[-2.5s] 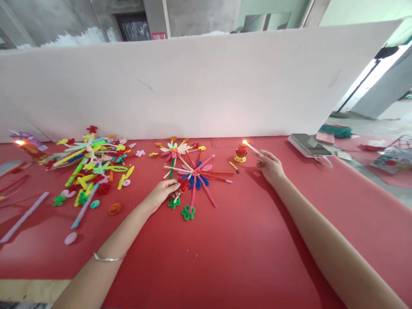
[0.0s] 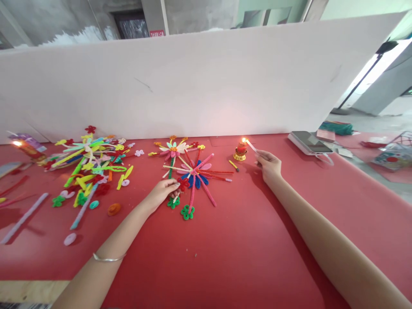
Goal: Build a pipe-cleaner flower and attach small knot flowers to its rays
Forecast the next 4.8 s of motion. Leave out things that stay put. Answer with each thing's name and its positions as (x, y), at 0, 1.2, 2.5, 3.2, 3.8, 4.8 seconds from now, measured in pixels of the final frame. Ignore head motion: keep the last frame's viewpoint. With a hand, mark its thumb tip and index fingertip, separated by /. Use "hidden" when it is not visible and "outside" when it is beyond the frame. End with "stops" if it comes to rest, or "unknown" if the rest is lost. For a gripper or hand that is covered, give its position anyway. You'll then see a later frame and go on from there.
translucent glue stick: (252, 148) (251, 147) (251, 148) (251, 148) (211, 174) (207, 182)
small red knot flower: (184, 184) (184, 184) (184, 185) (184, 185) (184, 186) (196, 194)
left hand: (181, 185)/(181, 189) (181, 185)/(181, 190) (182, 185)/(181, 190) (182, 185)/(182, 190) (182, 184)/(182, 191) (190, 194)/(193, 195)
right hand: (255, 156)/(258, 152) (253, 157)/(255, 153) (253, 157)/(255, 154) (253, 158)/(255, 154) (221, 171)/(219, 172) (214, 181)/(211, 180)

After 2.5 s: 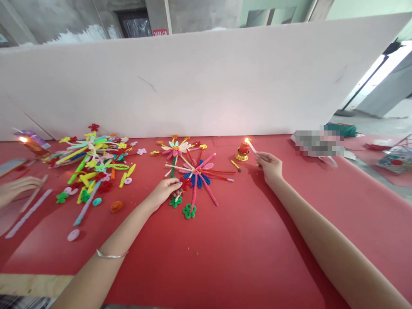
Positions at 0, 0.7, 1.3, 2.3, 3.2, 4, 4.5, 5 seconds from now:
translucent glue stick: (253, 149) (253, 148) (213, 173) (208, 181) (204, 189) stops
small red knot flower: (186, 184) (186, 184) (186, 185) (197, 193) (197, 193) (197, 194) stops
left hand: (184, 184)/(182, 189) (184, 184)/(183, 188) (184, 183)/(183, 189) (192, 193)/(195, 194) (195, 194)/(194, 185) (196, 195)/(198, 194) (196, 197)/(198, 198) (195, 196)/(196, 198)
right hand: (255, 158)/(257, 154) (255, 158)/(257, 155) (223, 170)/(221, 172) (216, 180)/(212, 180) (209, 186)/(210, 193) (208, 186)/(208, 194) (207, 187)/(207, 194) (208, 187)/(204, 190)

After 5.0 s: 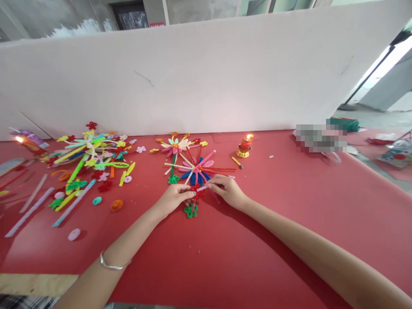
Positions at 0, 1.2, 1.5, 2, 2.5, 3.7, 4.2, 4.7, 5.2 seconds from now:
translucent glue stick: (203, 188) (202, 188) (202, 188) (202, 188) (202, 188) (212, 178) (210, 178) (213, 177) (209, 181)
small red knot flower: (198, 194) (198, 192) (198, 192) (198, 192) (197, 192) (200, 200) (201, 202) (207, 206) (208, 207)
left hand: (196, 194)/(196, 196) (195, 194)/(195, 196) (196, 194)/(194, 196) (195, 194)/(195, 196) (196, 194)/(195, 196) (196, 202)/(196, 206) (197, 203)/(195, 199) (202, 207)/(204, 203) (204, 210)/(202, 204)
right hand: (209, 185)/(205, 187) (210, 187)/(205, 186) (211, 188)/(205, 186) (211, 188)/(205, 186) (211, 187)/(206, 188) (213, 191)/(216, 187) (214, 194)/(215, 189) (204, 192)/(215, 186) (203, 195)/(214, 190)

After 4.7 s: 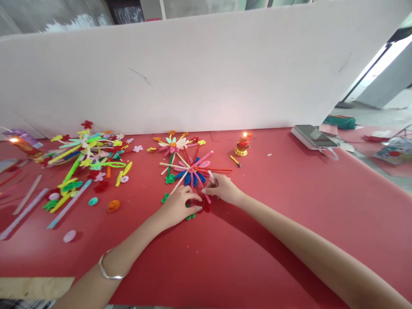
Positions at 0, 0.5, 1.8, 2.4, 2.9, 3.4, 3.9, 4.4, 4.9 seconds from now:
translucent glue stick: (211, 176) (207, 180) (204, 187) (204, 185) (205, 186) stops
left hand: (200, 207)/(202, 202) (202, 210)/(200, 204) (201, 210)/(199, 206) (202, 209)/(199, 208) (201, 210)/(199, 209) (201, 209)/(199, 209) (201, 209)/(199, 209) (196, 198)/(194, 198) (122, 180)/(113, 179)
right hand: (202, 192)/(213, 185) (201, 194)/(212, 189) (202, 198)/(210, 196) stops

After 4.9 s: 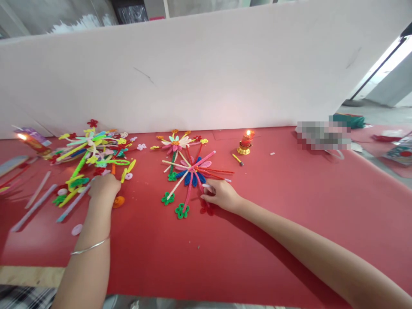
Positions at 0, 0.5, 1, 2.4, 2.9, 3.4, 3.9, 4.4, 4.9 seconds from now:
translucent glue stick: (206, 186) (206, 186) (204, 187) (201, 195) (211, 174) (214, 174) (207, 186) (205, 195) (203, 191)
small red knot flower: (207, 208) (207, 208) (206, 207) hidden (206, 207) (207, 208) (193, 214) (185, 219) (183, 217)
left hand: (126, 177)/(117, 176) (111, 173)/(97, 168) (161, 175)/(166, 178) (176, 184)/(182, 189) (176, 185)/(182, 193) (192, 194)/(184, 196) (181, 190)/(176, 193) (178, 188)/(174, 192) (176, 186)/(171, 192)
right hand: (204, 197)/(212, 194) (204, 196)/(211, 194) (204, 196)/(209, 193) (207, 197)/(207, 199) (210, 182)/(216, 182) (220, 181)/(219, 179) (214, 192)/(213, 192) (215, 204)/(217, 202) (212, 202)/(212, 201)

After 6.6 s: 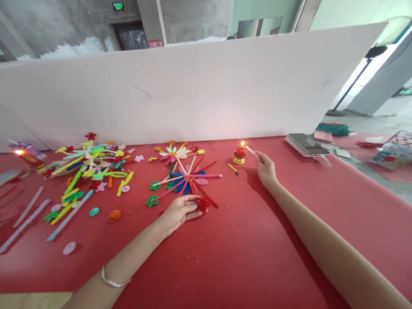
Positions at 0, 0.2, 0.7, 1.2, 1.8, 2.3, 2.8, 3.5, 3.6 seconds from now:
small red knot flower: (203, 204) (204, 206) (203, 208) (204, 213) stops
left hand: (198, 206)/(199, 198) (198, 209)/(201, 200) (201, 209)/(199, 202) (202, 213)/(201, 205) stops

